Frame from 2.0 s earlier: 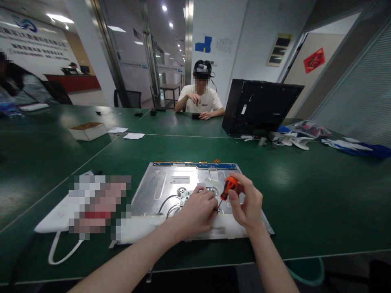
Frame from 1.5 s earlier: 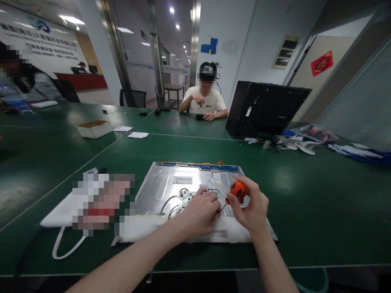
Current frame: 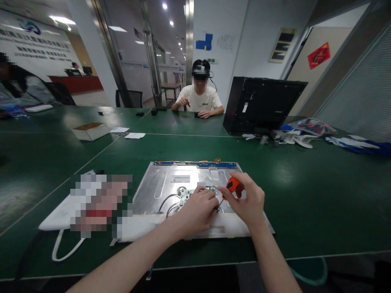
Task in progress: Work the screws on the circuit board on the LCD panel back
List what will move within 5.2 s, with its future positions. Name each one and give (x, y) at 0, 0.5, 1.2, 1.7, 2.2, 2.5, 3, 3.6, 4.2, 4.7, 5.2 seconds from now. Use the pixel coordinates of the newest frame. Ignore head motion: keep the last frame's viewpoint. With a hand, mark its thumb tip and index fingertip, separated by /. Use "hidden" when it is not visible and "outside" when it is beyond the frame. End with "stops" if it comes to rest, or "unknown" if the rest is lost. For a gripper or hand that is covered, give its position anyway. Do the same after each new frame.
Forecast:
right hand: (222, 187)/(228, 175) (222, 187)/(227, 176) (224, 192)/(227, 179) (224, 194)/(224, 179) (223, 193)/(223, 176) (222, 192)/(223, 182) (222, 194)/(225, 187) (222, 191)/(229, 179) (221, 192)/(220, 178) (226, 191)/(224, 181) (227, 188)/(226, 183)

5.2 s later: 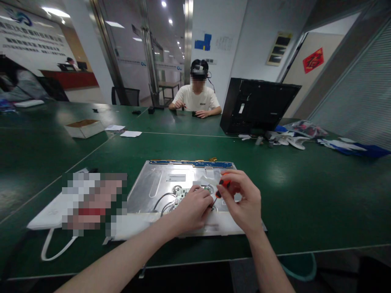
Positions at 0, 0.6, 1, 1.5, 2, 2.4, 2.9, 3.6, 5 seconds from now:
right hand: (221, 187)/(220, 181) (223, 185)/(218, 172) (222, 185)/(219, 172) (220, 186)/(224, 174) (216, 189)/(216, 174) (221, 188)/(219, 175) (223, 189)/(221, 174) (224, 189)/(225, 181) (223, 187)/(223, 175)

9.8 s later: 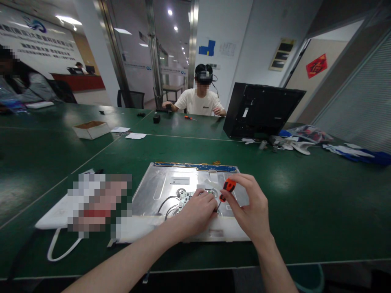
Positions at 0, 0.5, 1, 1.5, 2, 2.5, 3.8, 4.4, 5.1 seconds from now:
orange and black screwdriver: (226, 190) (227, 193) (231, 194) (228, 192) (228, 193) (229, 193) (233, 193) (237, 192) (239, 214)
left hand: (215, 213)/(215, 211) (216, 213)/(220, 210) (216, 213)/(218, 211) (215, 213)/(215, 212) (216, 213)/(216, 213) (216, 213)/(217, 213) (215, 213)/(217, 212) (218, 218)/(218, 213) (162, 216)/(163, 197)
right hand: (226, 190)/(228, 179) (226, 193)/(230, 183) (228, 192)/(235, 183) (226, 188)/(229, 180) (230, 192)/(227, 181) (233, 192)/(228, 178) (235, 193)/(235, 179) (239, 190)/(240, 177) (236, 211)/(233, 207)

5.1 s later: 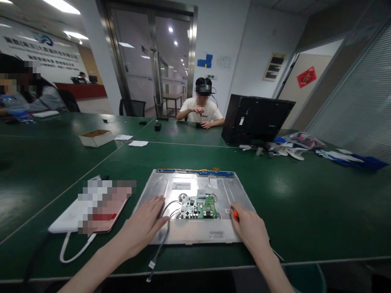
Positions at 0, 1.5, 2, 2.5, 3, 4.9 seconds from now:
orange and black screwdriver: (237, 216) (281, 198) (295, 182) (270, 192) (272, 192) (291, 194)
silver LCD panel with circuit board: (195, 204) (258, 201) (272, 197) (273, 198) (276, 198) (293, 193)
left hand: (168, 218)/(168, 201) (245, 232)/(235, 202) (256, 205)/(238, 191) (236, 200)/(237, 191) (243, 213)/(244, 203) (272, 221)/(260, 200)
right hand: (234, 213)/(231, 210) (274, 196)/(274, 194) (284, 178)/(291, 185) (267, 192)/(267, 193) (268, 192)/(268, 193) (284, 193)/(286, 195)

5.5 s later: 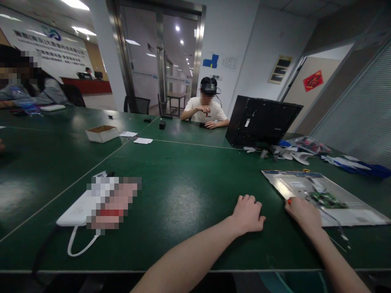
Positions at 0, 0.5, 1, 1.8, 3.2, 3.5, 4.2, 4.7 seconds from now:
orange and black screwdriver: (291, 203) (322, 204) (284, 217) (171, 258) (248, 242) (252, 233) (231, 199) (230, 193)
silver LCD panel with circuit board: (315, 196) (337, 196) (308, 201) (242, 213) (198, 212) stops
left hand: (269, 220)/(260, 209) (260, 237)/(254, 226) (251, 238)/(246, 227) (207, 196)/(205, 189) (164, 193)/(166, 186) (170, 190)/(171, 191) (175, 193)/(179, 197) (177, 194)/(180, 197)
right hand: (286, 201)/(291, 208) (314, 200)/(321, 210) unknown

